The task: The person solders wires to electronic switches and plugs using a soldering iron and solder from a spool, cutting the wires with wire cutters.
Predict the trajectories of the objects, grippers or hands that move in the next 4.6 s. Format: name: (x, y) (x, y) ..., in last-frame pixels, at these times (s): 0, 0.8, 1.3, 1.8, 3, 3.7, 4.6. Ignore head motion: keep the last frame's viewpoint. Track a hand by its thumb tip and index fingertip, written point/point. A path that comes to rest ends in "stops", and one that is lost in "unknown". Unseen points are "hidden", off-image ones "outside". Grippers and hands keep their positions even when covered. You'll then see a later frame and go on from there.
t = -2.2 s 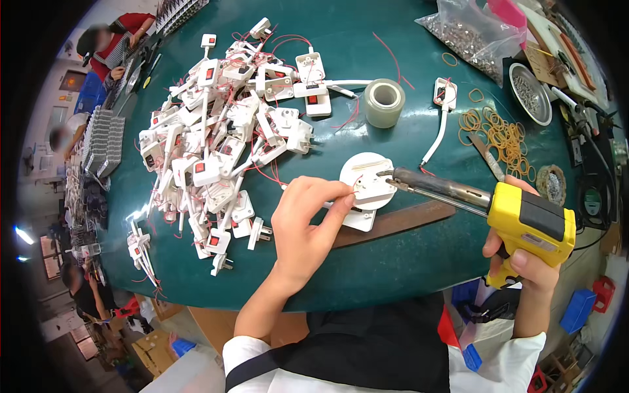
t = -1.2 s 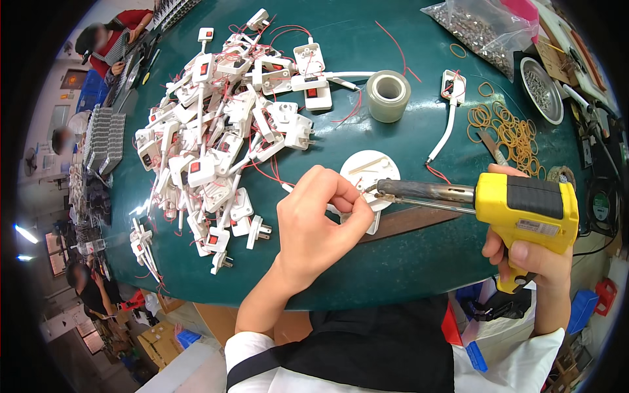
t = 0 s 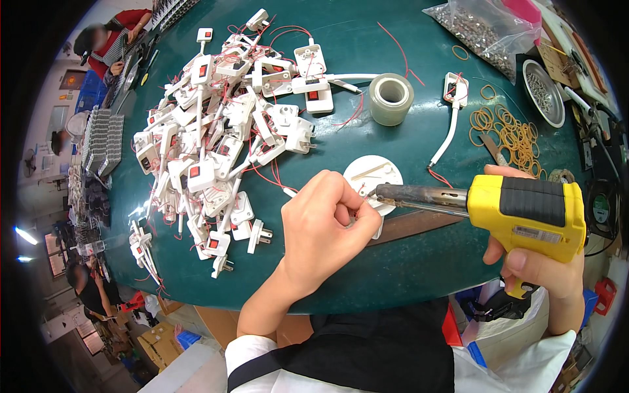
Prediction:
yellow soldering gun: (509, 209) (514, 217) (509, 215) (510, 200) (508, 207) (555, 244) (574, 259)
left hand: (360, 203)/(350, 208) (359, 203)/(345, 209) (358, 204)/(345, 209) (356, 204)/(345, 207) (357, 205)/(343, 211) (253, 243)/(252, 242) (350, 229)/(333, 214)
right hand: (511, 253)/(495, 165) (512, 268)/(499, 170) (509, 265)/(495, 169) (512, 246)/(497, 177) (511, 252)/(492, 183) (554, 267)/(537, 239) (558, 264)/(590, 238)

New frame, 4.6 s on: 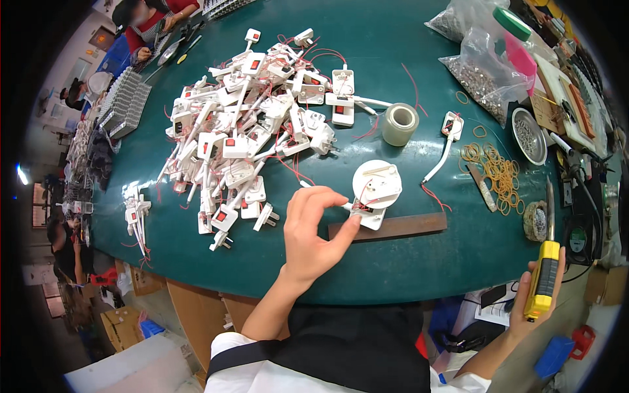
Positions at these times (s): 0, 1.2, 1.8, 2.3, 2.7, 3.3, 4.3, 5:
yellow soldering gun: (545, 267) (489, 208) (487, 192) (488, 195) (484, 197) (485, 199) (484, 204) (490, 201)
left hand: (353, 219)/(342, 201) (363, 204)/(355, 199) (361, 205)/(352, 201) stops
right hand: (531, 273)/(560, 249) (490, 236)/(476, 185) (493, 221)/(471, 181) (491, 220)/(473, 176) (488, 230)/(467, 187) (486, 226)/(473, 179) (483, 232)/(471, 181) (490, 233)/(475, 185)

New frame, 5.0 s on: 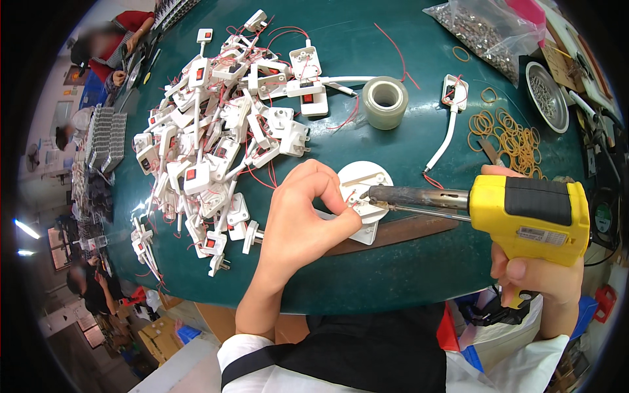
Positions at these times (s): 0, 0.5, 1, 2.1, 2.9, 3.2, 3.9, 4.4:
yellow soldering gun: (511, 213) (503, 216) (509, 213) (539, 266) (516, 289) (470, 274) (394, 234) (523, 257)
left hand: (346, 217)/(334, 212) (343, 215)/(334, 214) (344, 215)/(334, 212) (344, 207)/(332, 207) (339, 215)/(331, 210) (353, 227)/(343, 227) (378, 240)/(374, 230) (353, 218)/(343, 217)
right hand: (508, 267)/(492, 183) (502, 264)/(483, 194) (506, 267)/(486, 192) (527, 280)/(556, 254) (492, 312)/(529, 241) (420, 292)/(494, 223) (378, 243)/(412, 195) (488, 286)/(541, 206)

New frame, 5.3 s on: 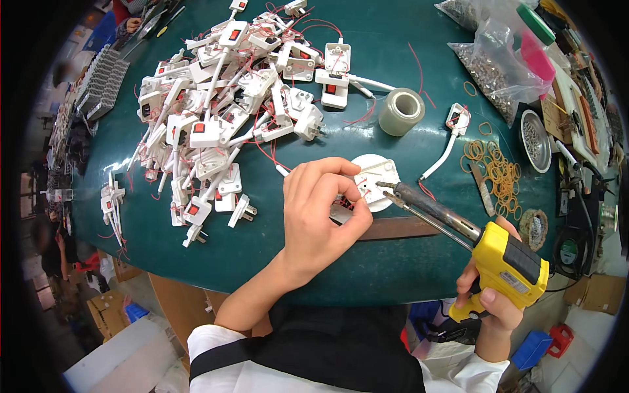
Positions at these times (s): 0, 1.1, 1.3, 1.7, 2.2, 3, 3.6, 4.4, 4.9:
yellow soldering gun: (499, 255) (500, 232) (499, 226) (506, 229) (499, 226) (495, 232) (498, 232) (504, 236) (505, 286)
right hand: (486, 293)/(492, 216) (494, 268)/(490, 193) (494, 265)/(490, 187) (499, 267)/(496, 187) (494, 266)/(488, 188) (486, 273)/(486, 192) (492, 278)/(488, 194) (497, 279)/(493, 198) (491, 297)/(526, 276)

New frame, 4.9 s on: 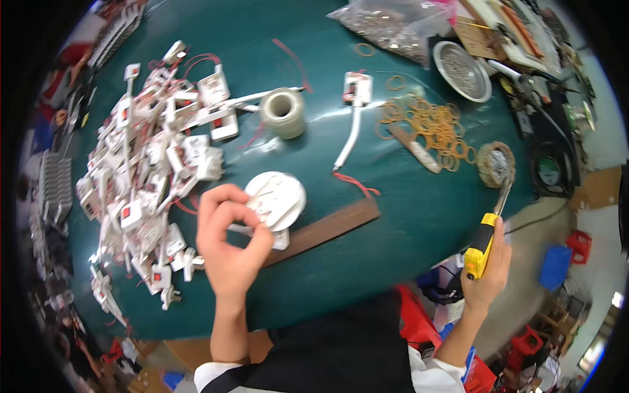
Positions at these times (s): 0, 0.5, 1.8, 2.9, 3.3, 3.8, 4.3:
yellow soldering gun: (484, 238) (465, 221) (419, 190) (460, 191) (519, 224) (484, 223) (489, 229)
white plug plate with red wires: (274, 202) (278, 203) (280, 203) (279, 204) (278, 204) (280, 212) (282, 221)
left hand: (260, 228)/(251, 226) (266, 229)/(259, 225) (268, 231)/(261, 227) (267, 230)/(259, 226) (267, 230)/(259, 226) (266, 239)/(257, 234) (266, 247)/(258, 236)
right hand: (475, 253)/(503, 220) (468, 255)/(452, 185) (423, 234)/(413, 160) (459, 231)/(446, 156) (504, 229)/(528, 207) (475, 237)/(497, 205) (485, 230)/(506, 214)

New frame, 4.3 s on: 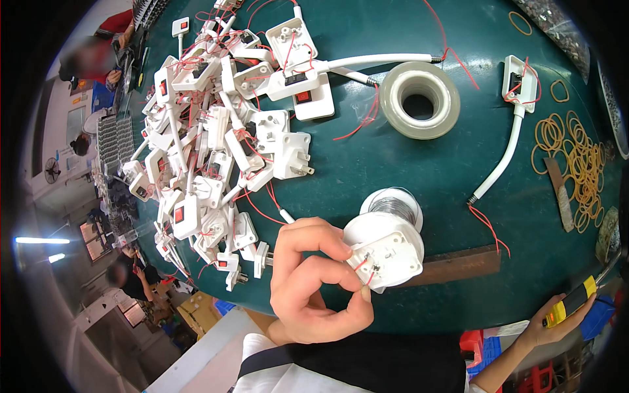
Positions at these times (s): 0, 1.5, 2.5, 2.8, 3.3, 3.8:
yellow soldering gun: (575, 298) (574, 287) (573, 289) (573, 289) (573, 295) (536, 344)
white plug plate with red wires: (385, 259) (385, 238) (390, 274) (388, 276) (396, 244) (399, 235)
left hand: (357, 286)/(351, 281) (364, 265)/(349, 264) (377, 279)/(374, 255) (377, 283)/(370, 256) (377, 262)/(363, 214) (364, 253)/(360, 255)
right hand: (571, 295)/(594, 295) (558, 292)/(593, 285) (558, 293)/(591, 288) (559, 292)/(591, 288) (563, 299)/(592, 292) (521, 381)/(551, 288)

